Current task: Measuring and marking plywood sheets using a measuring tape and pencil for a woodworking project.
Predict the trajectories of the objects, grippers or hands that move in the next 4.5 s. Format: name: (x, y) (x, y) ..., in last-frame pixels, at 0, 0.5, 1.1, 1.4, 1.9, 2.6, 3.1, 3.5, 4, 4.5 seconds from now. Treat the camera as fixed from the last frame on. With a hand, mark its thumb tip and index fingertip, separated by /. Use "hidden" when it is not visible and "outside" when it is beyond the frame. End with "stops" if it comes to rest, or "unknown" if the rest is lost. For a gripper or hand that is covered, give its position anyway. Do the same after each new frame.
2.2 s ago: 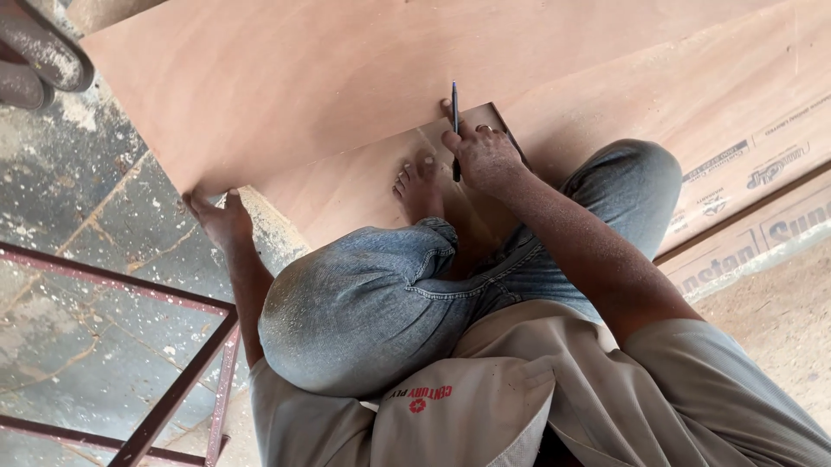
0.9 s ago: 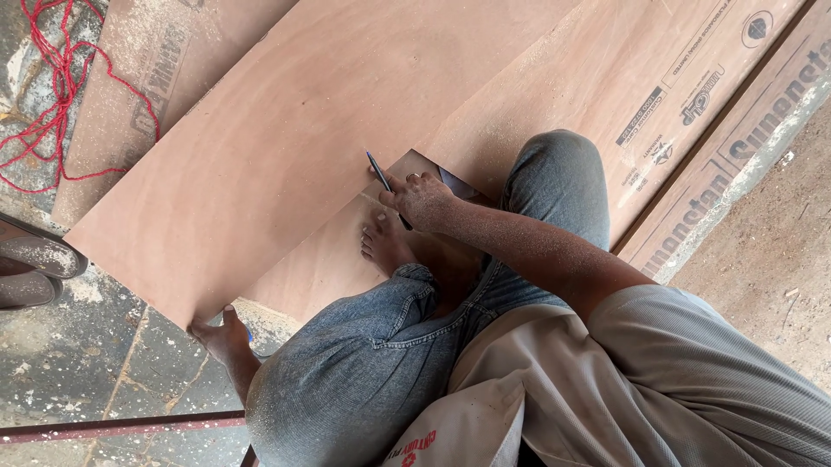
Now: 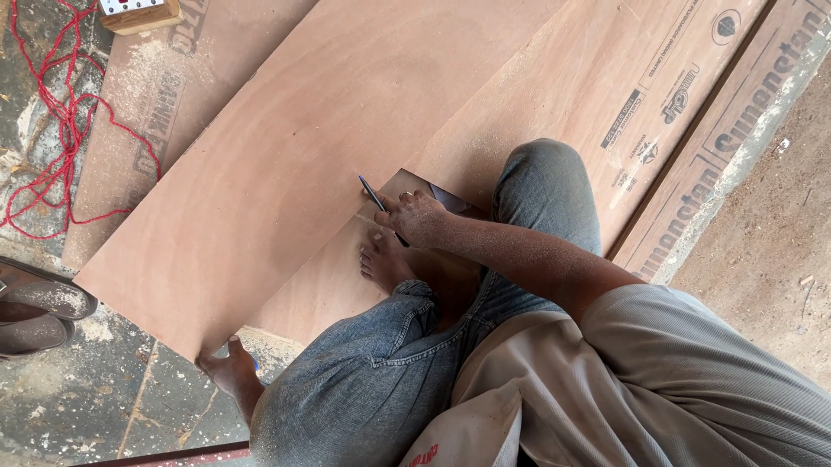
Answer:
long cut plywood panel: (331, 136) (329, 133) (355, 84) (339, 108) (330, 166) stops
dark pen: (382, 208) (386, 206) (421, 152) (433, 124) (399, 182) (424, 97) (480, 90) (439, 129) (420, 153) (420, 170)
blue tape measure with green blade: (253, 365) (229, 371) (254, 329) (281, 322) (300, 292) (243, 325) (263, 313) (253, 305) (253, 303) (252, 297)
left hand: (235, 337)/(201, 349) (210, 345)/(196, 363) (237, 301)/(234, 310) (269, 292)/(262, 295) (287, 276)/(289, 266) (259, 311)/(260, 310) (270, 307)/(270, 306) (260, 298)/(260, 292) (261, 289)/(261, 292) (264, 288)/(261, 290)
right hand: (402, 228)/(390, 216) (406, 228)/(391, 215) (428, 188)/(416, 156) (439, 156)/(429, 125) (395, 217)/(392, 192) (413, 105)/(408, 102) (458, 115)/(462, 102) (438, 165)/(433, 145) (432, 187)/(421, 167) (438, 198)/(418, 181)

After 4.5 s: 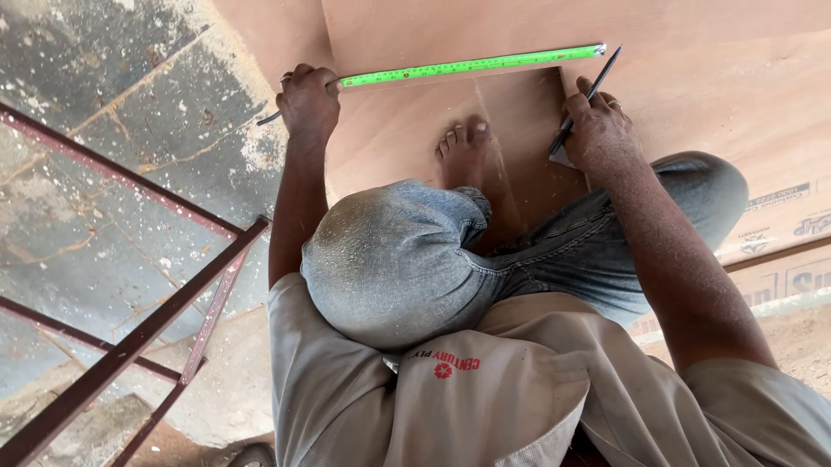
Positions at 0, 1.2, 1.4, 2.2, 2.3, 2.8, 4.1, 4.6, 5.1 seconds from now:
dark pen: (586, 100) (592, 100) (601, 105) (595, 105) (597, 106) (603, 97) (656, 72) outside outside
blue tape measure with green blade: (322, 86) (320, 90) (332, 89) (325, 85) (327, 85) (329, 85) hidden (338, 101) (342, 88)
left hand: (339, 86)/(334, 86) (334, 94)/(330, 90) (342, 93)/(339, 91) (342, 87)/(337, 86) (342, 87)/(338, 86) (341, 84)/(337, 82) (328, 76)/(332, 73) (340, 64)/(341, 74) (347, 48)/(348, 65)
right hand: (575, 141)/(572, 109) (578, 139)/(581, 96) (582, 144)/(593, 90) (582, 141)/(586, 100) (585, 144)/(589, 99) (584, 150)/(598, 94) (622, 112)/(637, 71) outside outside

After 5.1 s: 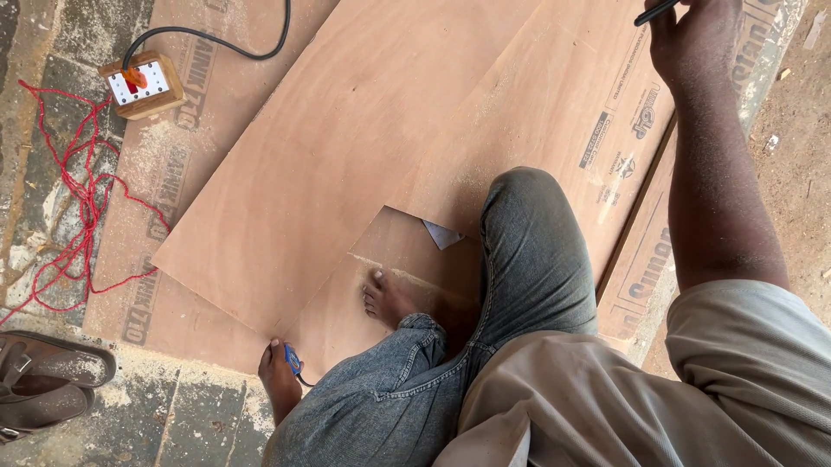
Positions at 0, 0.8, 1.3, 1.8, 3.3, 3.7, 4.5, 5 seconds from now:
long cut plywood panel: (357, 123) (357, 123) (357, 123) (357, 123) (351, 166) (365, 171) (376, 108) (376, 108)
dark pen: (660, 9) (576, 34) hidden hidden hidden hidden hidden hidden
blue tape measure with green blade: (292, 359) (301, 364) (296, 365) (288, 353) (377, 339) (376, 331) (328, 360) (316, 328)
left hand: (273, 338)/(286, 341) (282, 345)/(295, 346) (281, 343)/(288, 341) (269, 338)/(279, 338) (364, 330)/(372, 330) (369, 326)/(374, 328) (300, 351)/(313, 350) (281, 318)/(302, 304)
right hand: outside/(662, 1) (552, 48)/(562, 54) unknown

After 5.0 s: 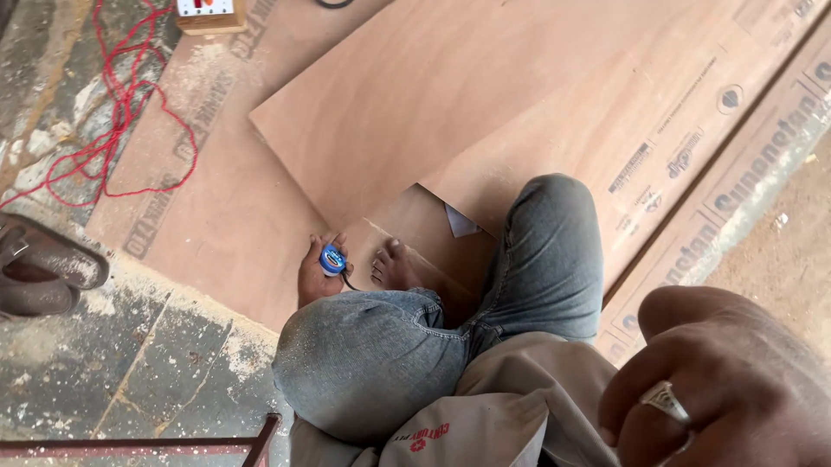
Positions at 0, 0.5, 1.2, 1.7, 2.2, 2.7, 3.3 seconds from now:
blue tape measure with green blade: (332, 259) (359, 278) (386, 216) (401, 182) (374, 138) (485, 75) (499, 96)
folded white paper: (460, 223) (460, 223) (471, 200) (431, 181) (418, 135) (498, 97) (514, 116)
left hand: (305, 237)/(326, 234) (375, 251)/(380, 240) (464, 182)/(455, 172) (417, 165)/(408, 159) (401, 125)/(396, 117) (500, 82)/(485, 72) (513, 106)/(502, 96)
right hand: outside (635, 180)/(632, 173) (571, 258)/(584, 242) (567, 279)/(589, 237) (546, 249)/(600, 236) (531, 247)/(584, 233) (552, 240)/(591, 220)

